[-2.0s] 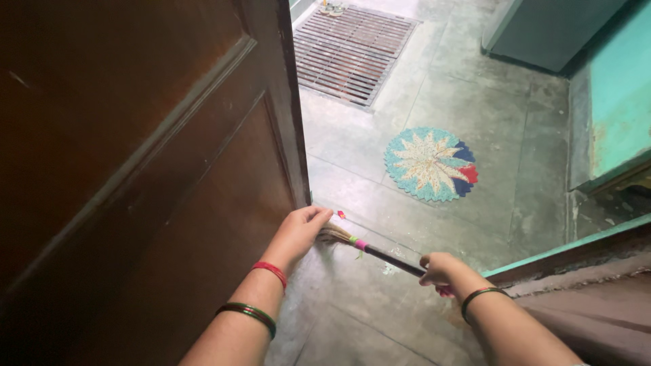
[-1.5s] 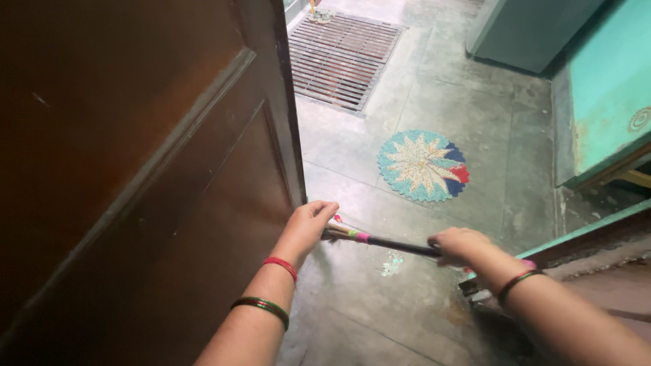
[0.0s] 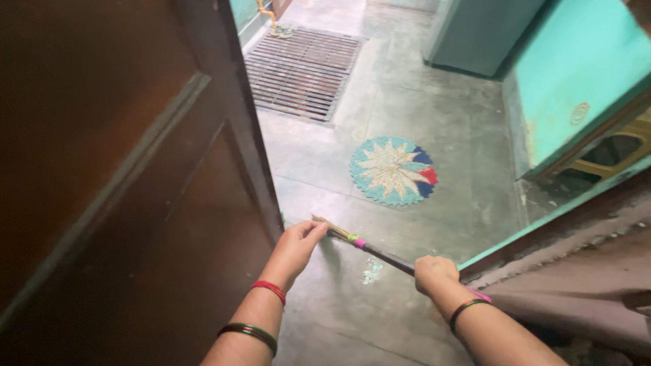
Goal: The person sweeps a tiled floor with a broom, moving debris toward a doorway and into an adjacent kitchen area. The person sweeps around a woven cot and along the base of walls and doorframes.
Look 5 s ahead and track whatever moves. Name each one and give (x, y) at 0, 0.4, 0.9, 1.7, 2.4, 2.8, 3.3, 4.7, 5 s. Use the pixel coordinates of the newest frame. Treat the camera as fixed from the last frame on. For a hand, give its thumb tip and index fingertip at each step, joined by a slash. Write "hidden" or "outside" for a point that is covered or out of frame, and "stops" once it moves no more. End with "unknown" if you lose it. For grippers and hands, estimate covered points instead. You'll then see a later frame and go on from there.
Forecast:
grass broom with pink and black handle: (380, 255) (411, 284) (393, 247) (376, 323) (317, 277) (310, 274) (378, 329) (390, 278) (414, 291)
left hand: (325, 225)/(327, 231) (358, 226)/(357, 229) (354, 232)/(353, 235) (287, 265)/(292, 266) (252, 267)/(257, 268) (258, 267)/(265, 267) (249, 279)/(258, 278) (327, 251)/(328, 251) (332, 251)/(331, 254)
right hand: (428, 279)/(425, 275) (475, 284)/(469, 274) (432, 290)/(438, 291) (339, 308)/(340, 309) (304, 304)/(306, 306) (305, 304)/(308, 304) (341, 312)/(345, 312) (374, 289)/(375, 292) (395, 293)/(395, 295)

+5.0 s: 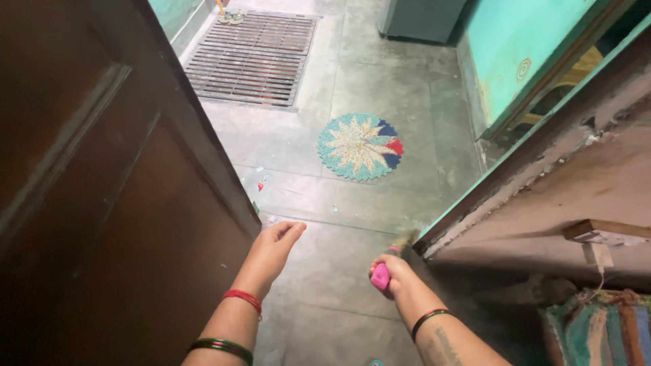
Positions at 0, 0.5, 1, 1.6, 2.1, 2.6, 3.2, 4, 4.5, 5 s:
grass broom with pink and black handle: (391, 255) (407, 237) (365, 239) (331, 248) (375, 251) (349, 249) (293, 244) (308, 238) (333, 239) (369, 214)
left hand: (301, 227)/(303, 230) (343, 209)/(341, 212) (333, 212)/(332, 215) (284, 210)/(288, 212) (270, 210)/(276, 214) (269, 214)/(275, 216) (241, 224)/(247, 230) (248, 223)/(255, 227) (266, 210)/(271, 214) (298, 170)/(300, 175)
right hand: (373, 260)/(374, 262) (387, 247)/(388, 249) (367, 257)/(370, 260) (326, 262)/(329, 265) (351, 255)/(354, 255) (334, 263)/(333, 267) (281, 263)/(281, 266) (301, 262)/(304, 265) (339, 256)/(343, 259) (415, 213)/(414, 201)

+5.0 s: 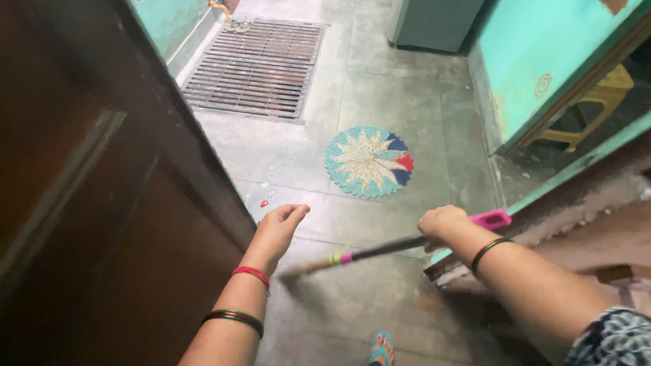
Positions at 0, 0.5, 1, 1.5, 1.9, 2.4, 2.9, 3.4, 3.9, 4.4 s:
grass broom with pink and black handle: (381, 250) (406, 216) (386, 208) (363, 193) (360, 194) (365, 197) (377, 234) (456, 262) (357, 243) (376, 232)
left hand: (305, 209)/(307, 212) (329, 174)/(326, 181) (317, 163)/(317, 171) (311, 140)/(309, 147) (305, 126)/(305, 134) (325, 122)/(327, 131) (356, 136)/(356, 146) (365, 155)/(363, 165) (330, 138)/(333, 146) (319, 136)/(322, 146)
right hand: (432, 254)/(431, 238) (451, 207)/(442, 195) (426, 202)/(421, 193) (405, 196)/(406, 185) (396, 208)/(400, 196) (402, 210)/(405, 204) (408, 256)/(421, 247) (482, 289)/(481, 288) (382, 276)/(382, 266) (401, 260)/(400, 252)

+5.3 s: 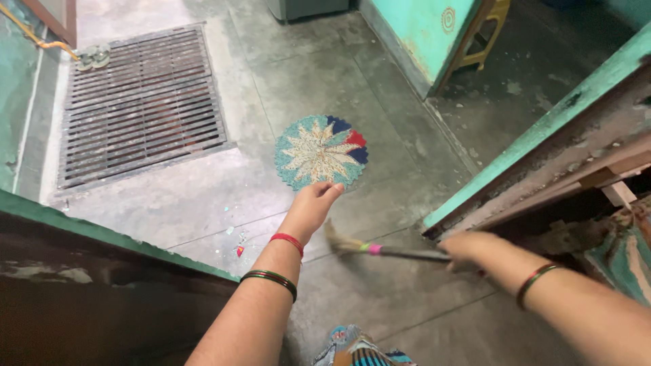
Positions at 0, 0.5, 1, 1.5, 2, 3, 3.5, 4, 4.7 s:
grass broom with pink and black handle: (410, 253) (384, 284) (378, 273) (375, 276) (406, 281) (494, 270) (506, 260) (412, 262) (435, 241)
left hand: (341, 186)/(340, 192) (347, 193)/(344, 199) (340, 191)/(336, 195) (345, 191)/(341, 198) (364, 190)/(360, 196) (447, 207)/(435, 210) (460, 200)/(446, 205) (389, 140)/(383, 149) (421, 144)/(414, 151)
right hand: (444, 274)/(438, 260) (426, 298)/(418, 280) (420, 276)/(409, 261) (413, 284)/(405, 265) (452, 301)/(448, 280) (539, 304)/(539, 288) (544, 283)/(547, 279) (447, 288)/(456, 276) (472, 261)/(489, 253)

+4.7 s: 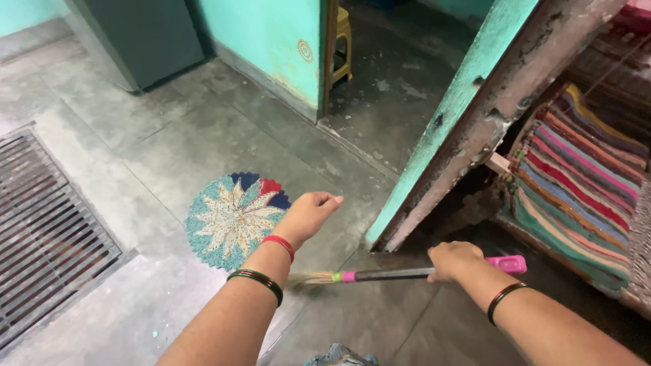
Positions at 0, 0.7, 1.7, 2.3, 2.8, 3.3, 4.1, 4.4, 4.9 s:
grass broom with pink and black handle: (392, 273) (315, 201) (247, 213) (264, 180) (269, 196) (253, 177) (262, 148) (281, 97) (351, 64)
left hand: (340, 200)/(335, 204) (325, 196)/(329, 218) (222, 204)/(219, 194) (242, 176)/(240, 176) (253, 201)/(247, 189) (232, 173)/(228, 172) (242, 137)/(244, 138) (267, 102)/(262, 94) (331, 80)/(318, 73)
right hand: (431, 279)/(439, 261) (327, 230)/(335, 229) (335, 196)/(345, 198) (340, 198)/(351, 198) (349, 190)/(359, 192) (352, 193)/(359, 197) (280, 167)/(286, 159) (286, 116)/(291, 109) (334, 69)/(325, 88)

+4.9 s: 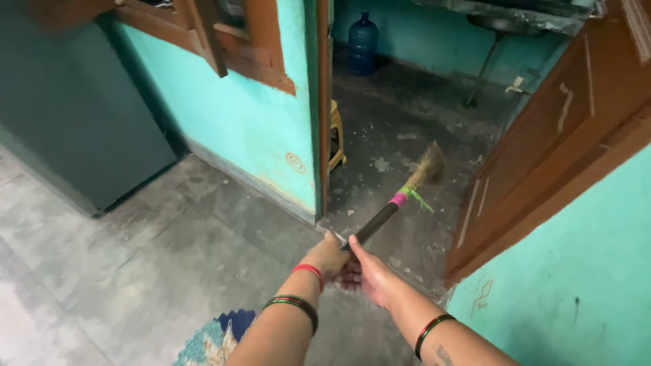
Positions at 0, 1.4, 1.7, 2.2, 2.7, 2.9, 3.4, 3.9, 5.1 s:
grass broom with pink and black handle: (374, 224) (440, 127) (474, 87) (472, 90) (470, 93) (466, 89) (453, 85) (456, 79) (465, 55)
left hand: (351, 251)/(327, 230) (414, 97)/(415, 99) (440, 69)/(439, 74) (438, 35)/(438, 40) (439, 40)/(439, 45) (434, 51)/(434, 56) (433, 47)/(434, 52) (446, 31)/(446, 36) (485, 15)/(482, 21)
right hand: (353, 237)/(343, 260) (440, 125)/(441, 126) (459, 79)/(451, 75) (471, 23)/(467, 34) (469, 91)/(469, 94) (466, 86)/(465, 89) (451, 84)/(450, 90) (450, 81)/(448, 85) (468, 64)/(469, 63)

